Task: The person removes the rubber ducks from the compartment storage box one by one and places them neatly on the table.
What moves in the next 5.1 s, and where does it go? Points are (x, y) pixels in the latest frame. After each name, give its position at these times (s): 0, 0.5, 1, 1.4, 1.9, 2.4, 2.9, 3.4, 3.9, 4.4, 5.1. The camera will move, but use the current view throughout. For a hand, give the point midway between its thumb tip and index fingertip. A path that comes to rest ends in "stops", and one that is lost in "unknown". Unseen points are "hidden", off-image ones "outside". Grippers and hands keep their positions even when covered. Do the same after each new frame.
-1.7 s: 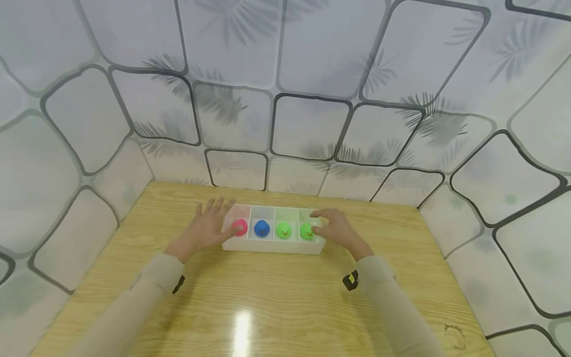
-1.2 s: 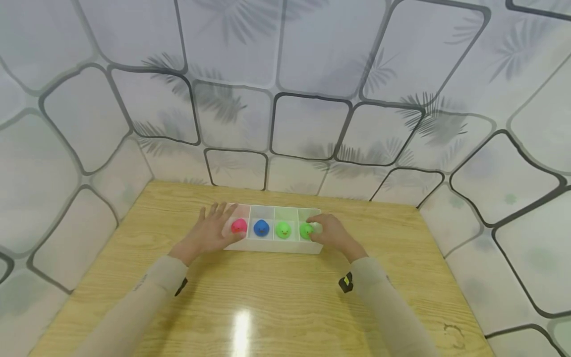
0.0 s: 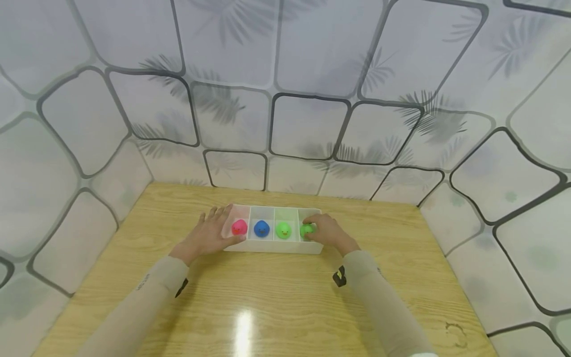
green rubber duck: (306, 230) (306, 229) (305, 228) (309, 220) (319, 213) (331, 211) (341, 216) (342, 223) (342, 226) stops
right hand: (304, 229) (304, 230) (304, 229) (309, 220) (320, 213) (333, 212) (342, 215) (344, 221) (344, 224) stops

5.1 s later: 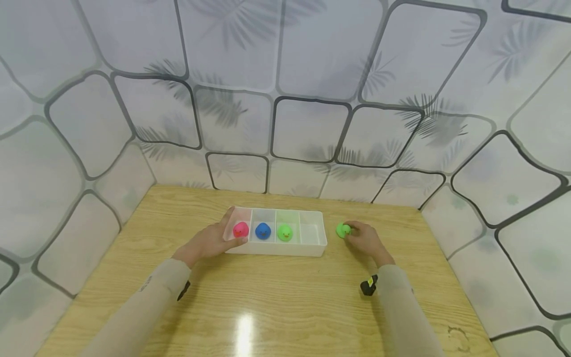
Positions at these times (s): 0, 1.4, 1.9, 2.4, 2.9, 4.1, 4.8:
right hand: (344, 230) (330, 214) (316, 214) (306, 217) (297, 220) (289, 229) (287, 230)

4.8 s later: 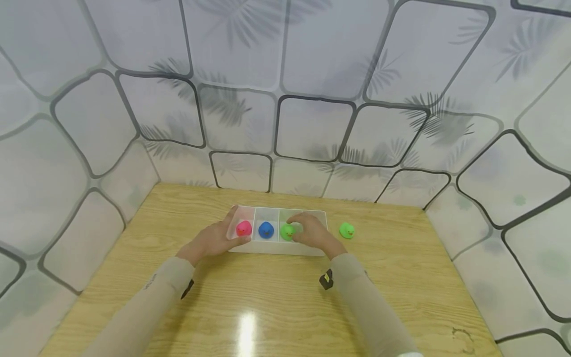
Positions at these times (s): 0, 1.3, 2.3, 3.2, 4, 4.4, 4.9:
green rubber duck: (287, 232) (287, 231) (300, 214) (325, 212) (350, 212) (356, 214) (362, 219)
right hand: (290, 229) (286, 231) (300, 215) (324, 212) (350, 210) (356, 213) (362, 218)

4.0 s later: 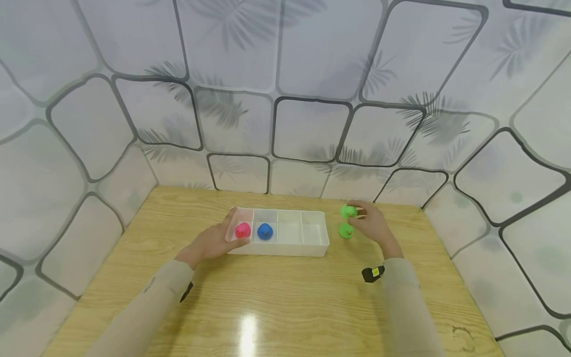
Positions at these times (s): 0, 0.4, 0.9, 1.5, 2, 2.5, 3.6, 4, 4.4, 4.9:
green rubber duck: (348, 212) (354, 214) (360, 219) (362, 227) stops
right hand: (348, 210) (355, 213) (361, 218) (364, 225) (362, 228) (362, 229) (354, 213) (337, 208) (317, 208) (301, 211)

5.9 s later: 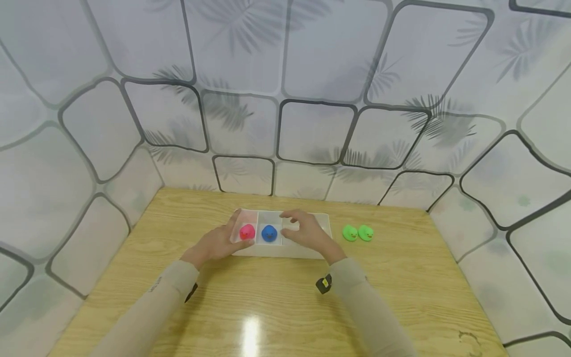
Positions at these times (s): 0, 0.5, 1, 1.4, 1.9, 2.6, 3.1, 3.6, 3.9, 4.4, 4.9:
blue rubber duck: (269, 233) (269, 233) (269, 233) (269, 233) (268, 233) (268, 233) (268, 233) (273, 225) (275, 219) (283, 219) (291, 220)
right hand: (281, 223) (272, 228) (270, 232) (268, 232) (267, 232) (266, 232) (266, 233) (270, 226) (272, 220) (279, 221) (288, 221)

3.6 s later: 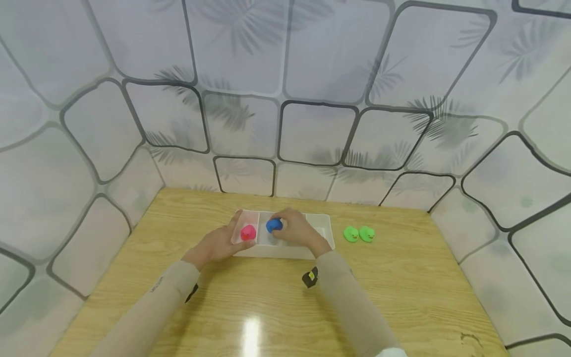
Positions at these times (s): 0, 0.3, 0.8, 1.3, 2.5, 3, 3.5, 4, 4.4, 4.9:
blue rubber duck: (274, 226) (276, 220) (284, 220) (292, 221) (333, 219) (352, 222) (370, 225) (381, 229) (386, 232) (385, 235)
right hand: (271, 227) (273, 221) (280, 222) (289, 222) (332, 218) (351, 221) (370, 223) (382, 227) (387, 231) (386, 234)

